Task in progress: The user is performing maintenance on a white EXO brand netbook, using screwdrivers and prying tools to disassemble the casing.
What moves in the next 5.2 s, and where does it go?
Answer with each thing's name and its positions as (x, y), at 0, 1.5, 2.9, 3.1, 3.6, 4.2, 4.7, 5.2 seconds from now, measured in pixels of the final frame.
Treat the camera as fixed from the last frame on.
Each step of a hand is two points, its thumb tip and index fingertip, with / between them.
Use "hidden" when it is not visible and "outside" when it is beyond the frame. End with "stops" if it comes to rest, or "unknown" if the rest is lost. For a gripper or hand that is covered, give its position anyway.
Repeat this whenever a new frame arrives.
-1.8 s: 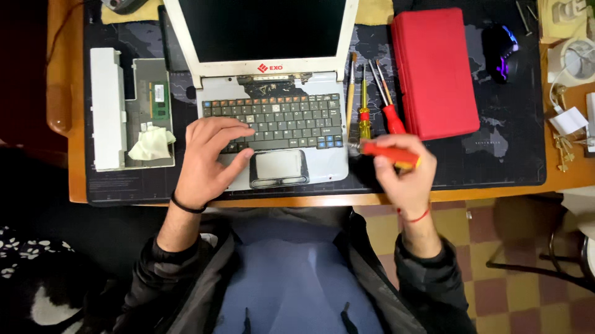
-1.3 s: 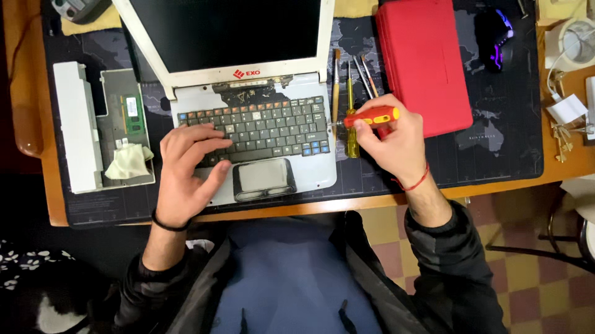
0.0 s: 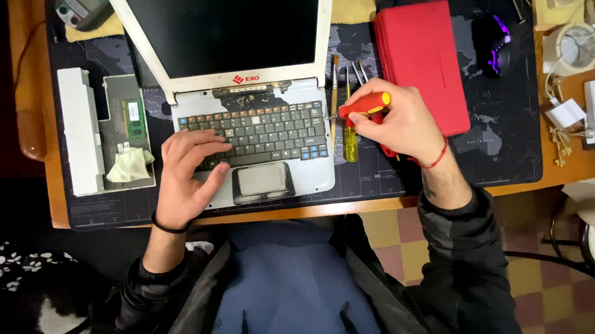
red screwdriver with yellow end cap: (363, 106) (309, 86) (305, 148) (304, 160) (298, 141) (282, 135) (289, 186) (287, 203)
right hand: (353, 118)/(348, 100) (300, 100)/(296, 87) (297, 162)/(286, 148) (294, 172)/(287, 158) (291, 156)/(284, 144) (276, 157)/(276, 141) (285, 188)/(276, 178) (274, 195)/(272, 185)

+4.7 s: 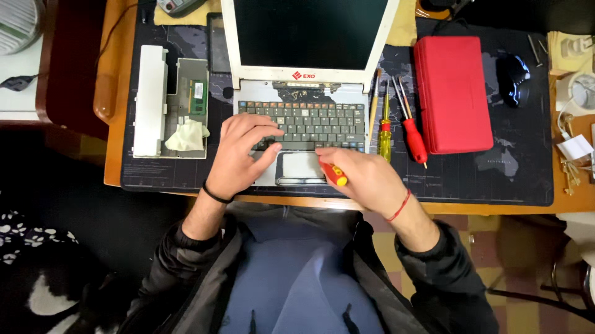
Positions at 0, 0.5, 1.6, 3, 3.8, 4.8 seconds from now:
red screwdriver with yellow end cap: (331, 171) (328, 185) (325, 189) (322, 183) (340, 140) (346, 127)
right hand: (326, 173)/(321, 162) (316, 177)/(318, 167) (312, 185)/(320, 173) (309, 175)/(315, 165) (326, 143)/(327, 130) (317, 137)/(315, 129)

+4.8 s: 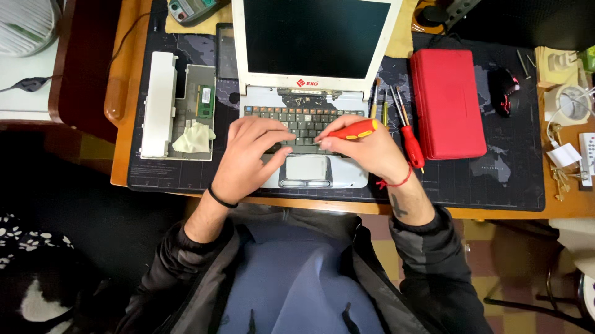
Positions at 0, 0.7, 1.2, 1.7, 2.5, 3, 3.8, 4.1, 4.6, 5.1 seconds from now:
red screwdriver with yellow end cap: (349, 132) (330, 143) (325, 141) (312, 146) (291, 155) (270, 183) (277, 183) (293, 151) (290, 142) (277, 149)
left hand: (290, 147)/(291, 138) (287, 137)/(289, 140) (265, 137)/(269, 139) (266, 150)/(269, 147) (244, 139)/(249, 128) (243, 137)/(248, 129) (246, 141)/(248, 130) (242, 140)/(245, 131) (236, 143)/(236, 135) (231, 144)/(233, 137)
right hand: (321, 141)/(320, 133) (308, 151)/(310, 131) (310, 143)/(315, 135) (296, 149)/(302, 141) (276, 157)/(277, 149) (267, 183)/(266, 170) (264, 181)/(265, 165) (276, 153)/(275, 144) (271, 149)/(275, 137) (261, 153)/(263, 144)

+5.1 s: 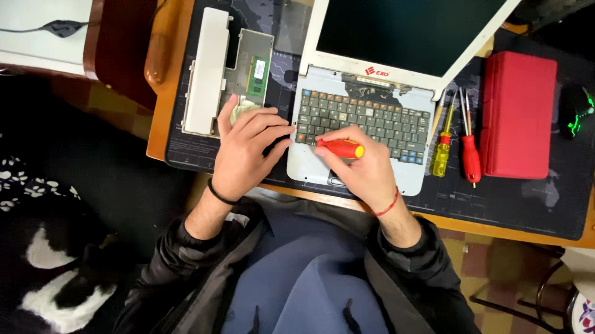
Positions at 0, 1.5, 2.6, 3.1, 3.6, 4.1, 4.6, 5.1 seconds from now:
red screwdriver with yellow end cap: (338, 148) (327, 123) (297, 182) (296, 184) (324, 149) (352, 145) (374, 148) (378, 149)
left hand: (288, 134)/(291, 126) (295, 140)/(293, 129) (290, 137)/(295, 130) (289, 136)/(294, 129) (291, 138)/(294, 131) (309, 140)/(308, 140) (324, 144)/(327, 146) (325, 144)/(325, 145)
right hand: (319, 148)/(324, 139) (311, 134)/(316, 126) (293, 175)/(294, 160) (285, 177)/(292, 164) (305, 150)/(309, 139) (323, 149)/(331, 136) (347, 150)/(351, 138) (352, 150)/(358, 137)

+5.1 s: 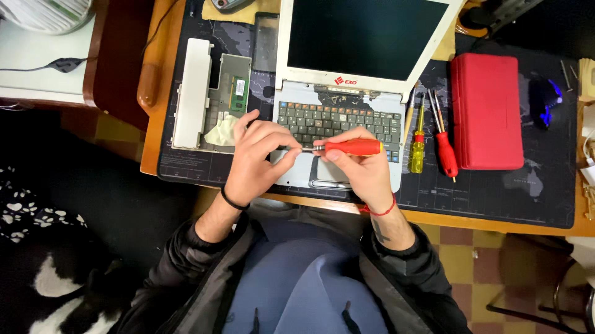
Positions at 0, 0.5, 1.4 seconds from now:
left hand: (300, 147)/(299, 148) (298, 144)/(298, 146) (308, 143)/(311, 143)

